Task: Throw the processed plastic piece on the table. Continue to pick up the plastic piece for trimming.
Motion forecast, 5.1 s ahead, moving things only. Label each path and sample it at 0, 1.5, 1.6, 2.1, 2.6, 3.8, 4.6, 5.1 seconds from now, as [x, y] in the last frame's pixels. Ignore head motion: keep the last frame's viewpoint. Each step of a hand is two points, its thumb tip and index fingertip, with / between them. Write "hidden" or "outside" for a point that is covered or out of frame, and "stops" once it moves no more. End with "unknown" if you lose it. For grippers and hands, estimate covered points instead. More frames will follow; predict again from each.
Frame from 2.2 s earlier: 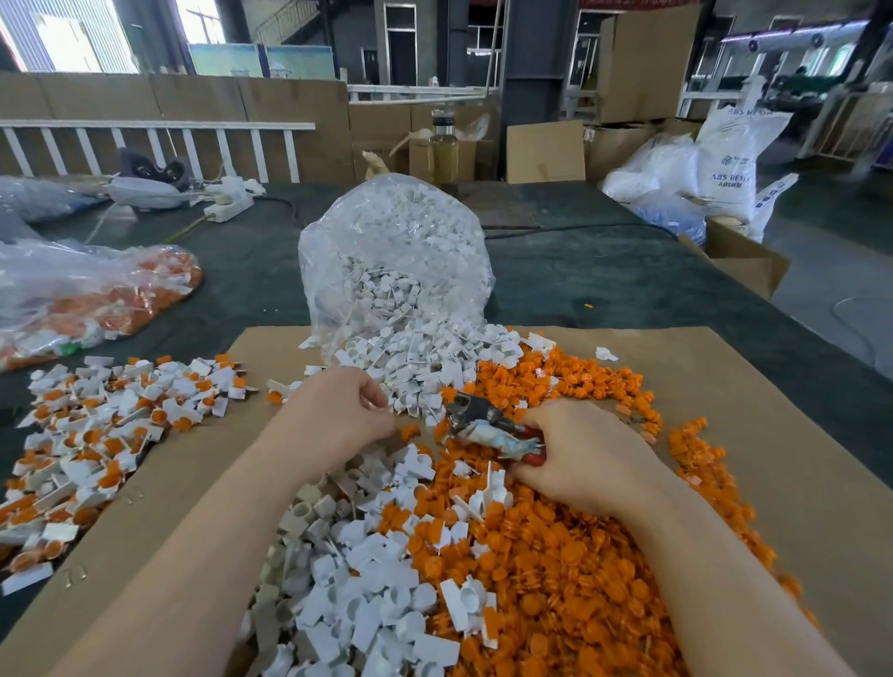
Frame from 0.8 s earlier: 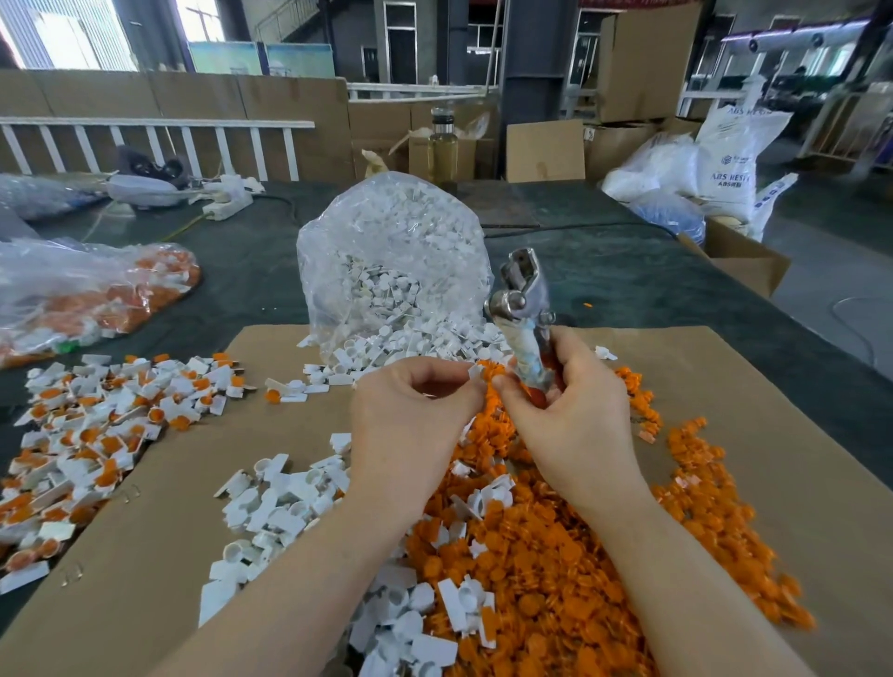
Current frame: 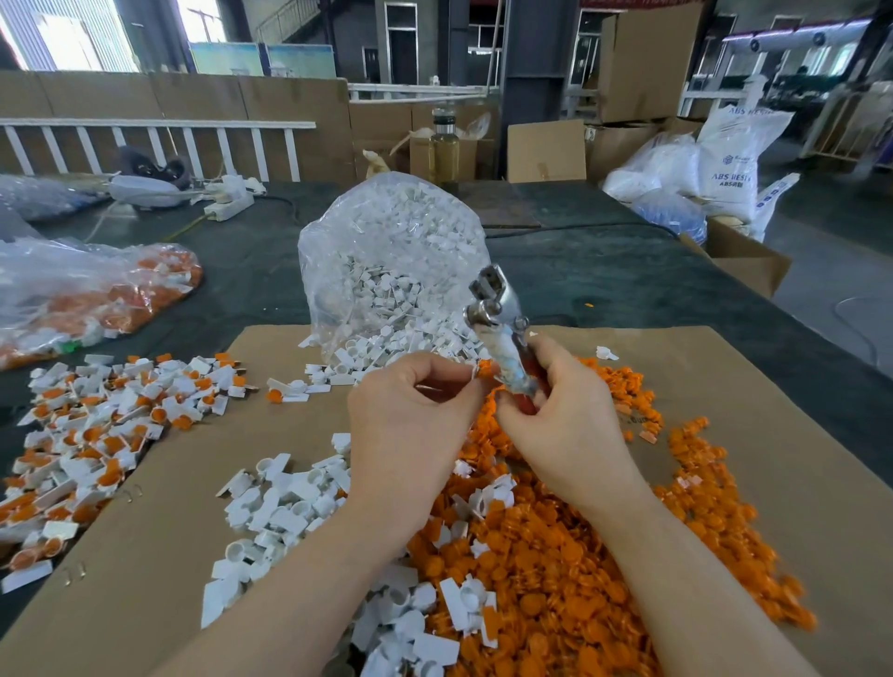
red-handled pliers wrapped in tape: [502, 332] [507, 339] [506, 339] [508, 358] [495, 374] [490, 379] [508, 406] [503, 416]
white plastic piece: [477, 370] [472, 367] [472, 367] [453, 349] [443, 342] [441, 348] hidden hidden
left hand: [490, 370]/[481, 372] [475, 365]/[474, 369] [475, 366]/[473, 370] [456, 347]/[457, 353] [450, 345]/[452, 348] [443, 350]/[450, 353] [321, 324]/[318, 318] [468, 422]/[469, 406]
right hand: [497, 392]/[492, 360] [481, 377]/[495, 372] [480, 376]/[497, 370] [487, 399]/[499, 396] [478, 416]/[486, 417] [477, 417]/[484, 421] [517, 433]/[526, 425] [515, 444]/[529, 437]

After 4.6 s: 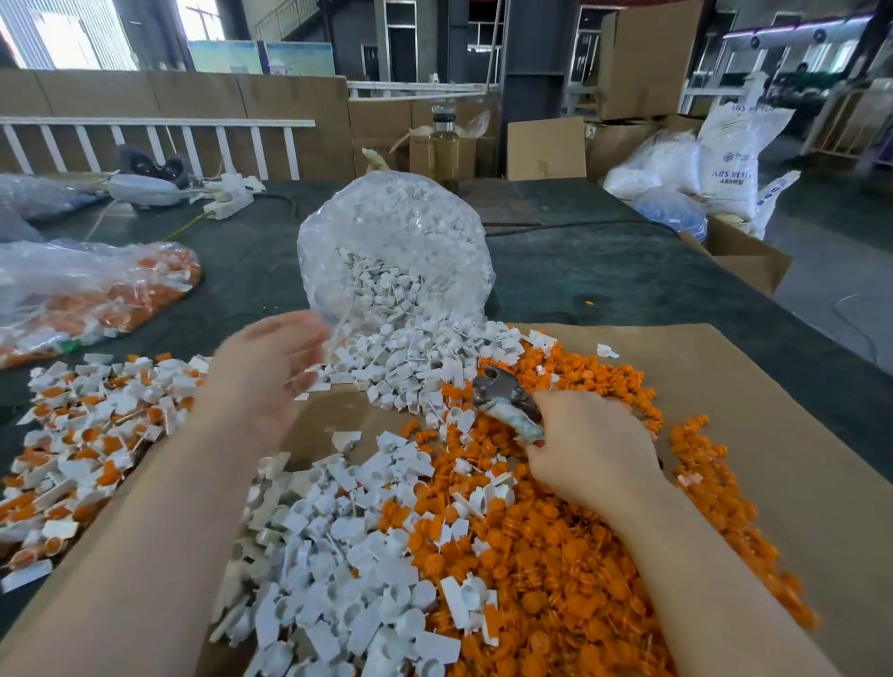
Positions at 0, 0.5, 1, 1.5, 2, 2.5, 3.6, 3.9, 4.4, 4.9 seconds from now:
red-handled pliers wrapped in tape: [508, 405] [504, 414] [534, 352] [551, 327] [537, 333] [530, 336] [518, 379] [520, 384] [521, 379] [523, 401]
white plastic piece: hidden hidden [453, 387] [470, 379] [477, 366] [485, 367] [468, 357] [466, 360] [363, 337] hidden
left hand: [320, 322]/[318, 316] [468, 421]/[469, 404] [472, 384]/[469, 385] [473, 379]/[469, 380] [492, 373]/[495, 377] [494, 373]/[486, 374] [472, 356]/[468, 360] [472, 358]/[468, 361] [367, 342]/[370, 347] unknown
right hand: [517, 432]/[526, 423] [515, 443]/[530, 436] [506, 390]/[522, 387] [512, 362]/[514, 356] [504, 359]/[515, 355] [499, 367]/[509, 363] [499, 430]/[499, 413] [509, 425]/[501, 427] [507, 416]/[513, 414] [514, 431]/[534, 424]

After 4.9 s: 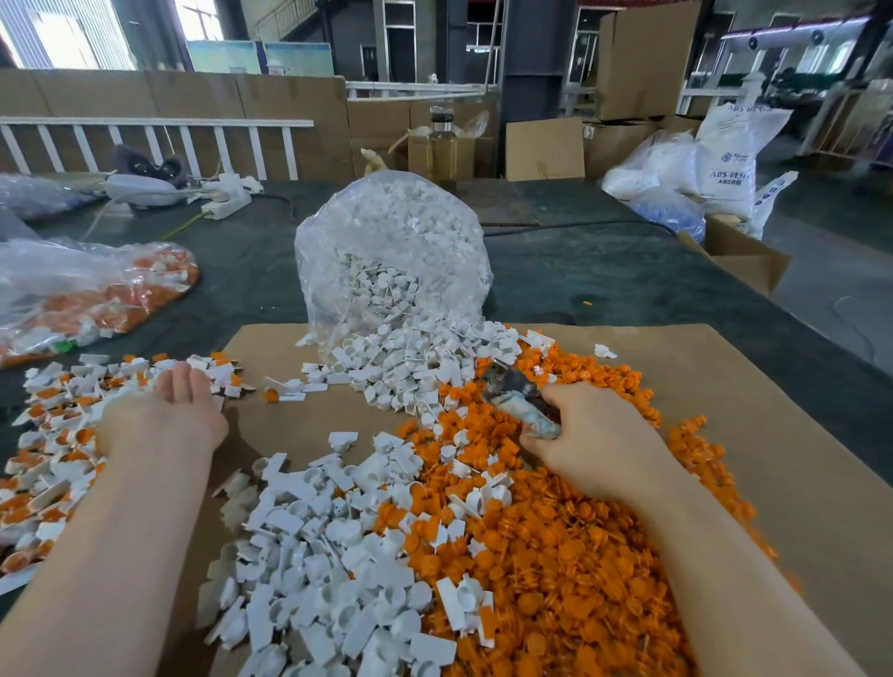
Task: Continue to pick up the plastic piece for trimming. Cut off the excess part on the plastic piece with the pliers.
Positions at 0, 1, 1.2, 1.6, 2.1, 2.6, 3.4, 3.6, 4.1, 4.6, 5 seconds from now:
red-handled pliers wrapped in tape: [520, 401] [512, 370] [519, 356] [534, 336] [528, 337] [529, 340] [521, 349] [521, 381] [515, 386] [518, 376] [542, 372]
white plastic piece: hidden [399, 375] [437, 369] [456, 365] [470, 362] [478, 363] [463, 363] [461, 361] [462, 361] [370, 341] hidden
right hand: [511, 430]/[531, 423] [501, 401]/[516, 395] [502, 387]/[513, 382] [506, 365]/[504, 353] [495, 360]/[510, 367] [498, 362]/[510, 368] [497, 393]/[495, 376] [501, 429]/[509, 416] [501, 427]/[501, 427] [502, 409]/[508, 407] [529, 401]/[556, 412]

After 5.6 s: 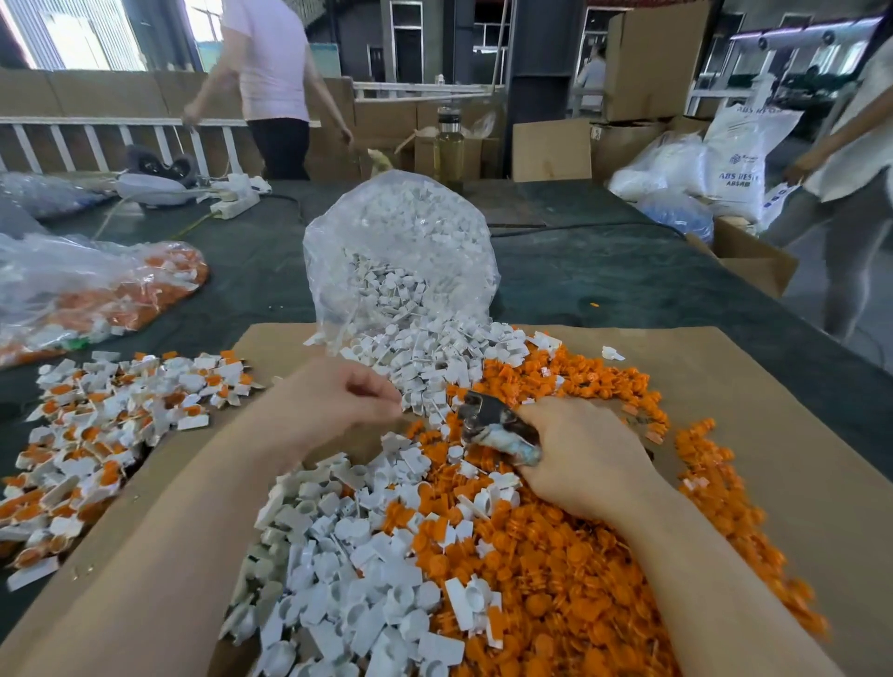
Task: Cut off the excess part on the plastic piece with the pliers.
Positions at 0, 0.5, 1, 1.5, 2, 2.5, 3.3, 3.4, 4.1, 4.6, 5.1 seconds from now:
red-handled pliers wrapped in tape: [498, 429] [508, 395] [540, 351] [536, 344] [542, 343] [524, 345] [527, 385] [527, 389] [518, 393] [530, 384] [522, 385]
white plastic piece: hidden hidden [443, 395] [470, 377] [486, 367] [485, 369] [477, 368] [475, 367] [471, 368] hidden hidden
left hand: [402, 405]/[400, 401] [399, 450]/[389, 448] [441, 396]/[448, 371] [482, 380]/[475, 376] [499, 377]/[494, 374] [499, 372]/[490, 368] [483, 369]/[475, 368] [483, 368]/[476, 365] [473, 370]/[471, 366] [223, 358]/[235, 346] [330, 282]/[346, 318]
right hand: [509, 450]/[517, 444] [505, 420]/[515, 415] [515, 378]/[523, 377] [502, 373]/[509, 370] [507, 367]/[520, 371] [500, 373]/[515, 373] [509, 430]/[517, 421] [506, 437]/[514, 426] [513, 427]/[509, 434] [519, 415]/[529, 415] [523, 417]/[538, 414]

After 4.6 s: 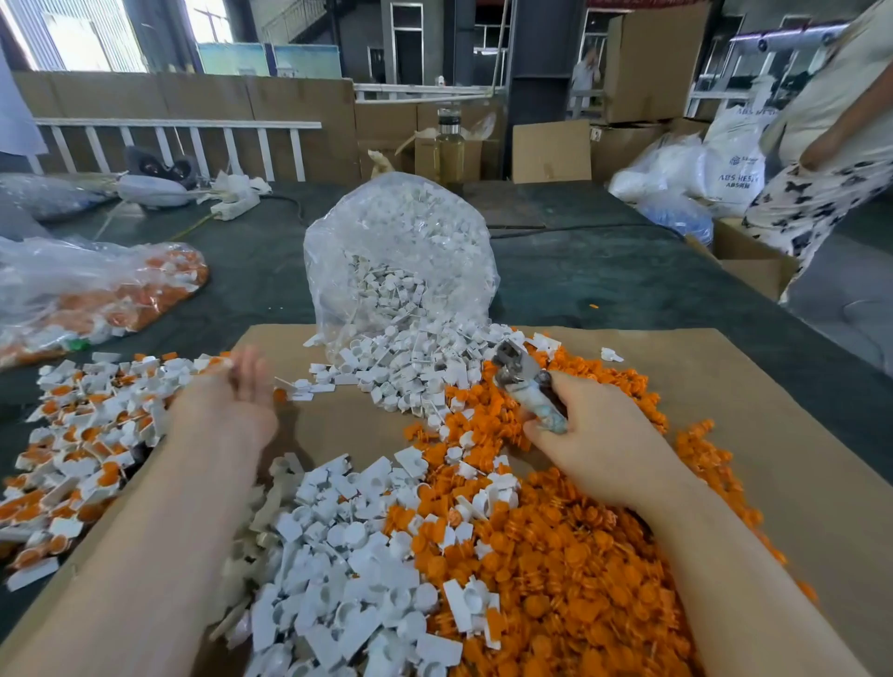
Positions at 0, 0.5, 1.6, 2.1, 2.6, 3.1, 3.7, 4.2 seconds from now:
red-handled pliers wrapped in tape: [529, 385] [521, 386] [507, 390] [521, 357] [536, 308] [516, 315] [513, 315] [494, 331]
left hand: [223, 359]/[235, 347] [329, 284]/[345, 320] [428, 431]/[388, 440] [446, 413]/[424, 425] [479, 386]/[469, 384] [495, 384]/[480, 380] [495, 379]/[482, 373] [469, 362]/[458, 371]
right hand: [518, 417]/[528, 416] [522, 419]/[537, 416] [506, 424]/[532, 415] [517, 398]/[529, 389] [505, 364]/[509, 359] [498, 369]/[513, 379] [497, 370]/[512, 383] [490, 392]/[488, 391]

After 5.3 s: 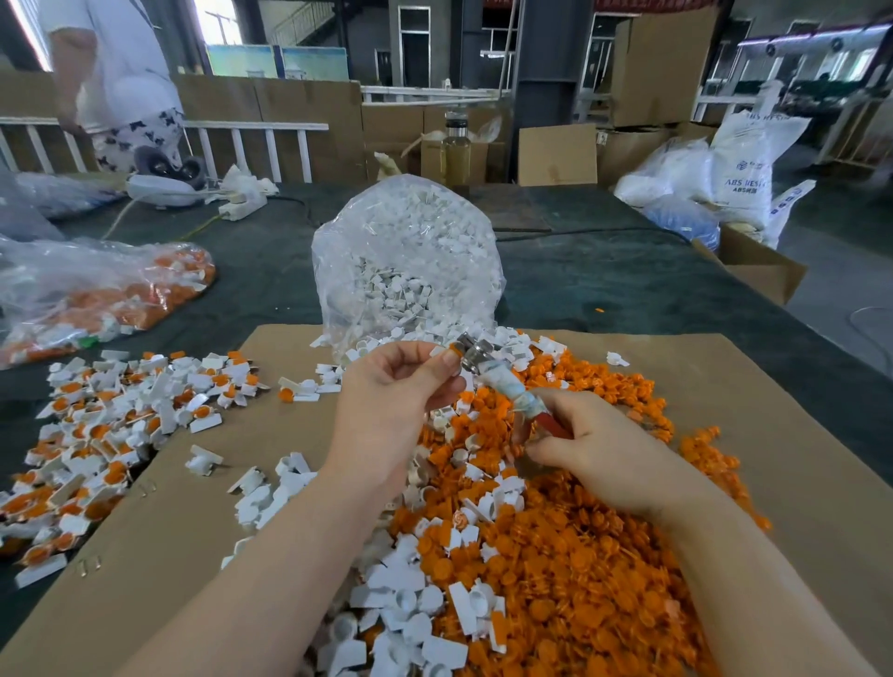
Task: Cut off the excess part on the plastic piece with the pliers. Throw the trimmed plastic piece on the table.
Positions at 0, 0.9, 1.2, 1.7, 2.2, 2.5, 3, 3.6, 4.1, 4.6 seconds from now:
red-handled pliers wrapped in tape: [507, 382] [532, 366] [529, 366] [543, 370] [528, 399] [531, 398] [529, 399] [542, 342] [533, 321] [534, 325]
left hand: [451, 354]/[447, 354] [273, 366]/[279, 342] [230, 368]/[231, 356] [231, 392]/[238, 384] [377, 396]/[365, 366] [414, 421]/[425, 401] [428, 433]/[419, 409] [447, 399]/[434, 384] [467, 397]/[476, 380] [449, 415]/[473, 381]
right hand: [524, 444]/[513, 444] [540, 416]/[551, 421] [534, 415]/[545, 421] [551, 407]/[566, 420] [536, 429]/[542, 380] [541, 427]/[555, 404] [542, 434]/[554, 415] [534, 380]/[539, 380] [506, 378]/[514, 370] [507, 371]/[516, 372]

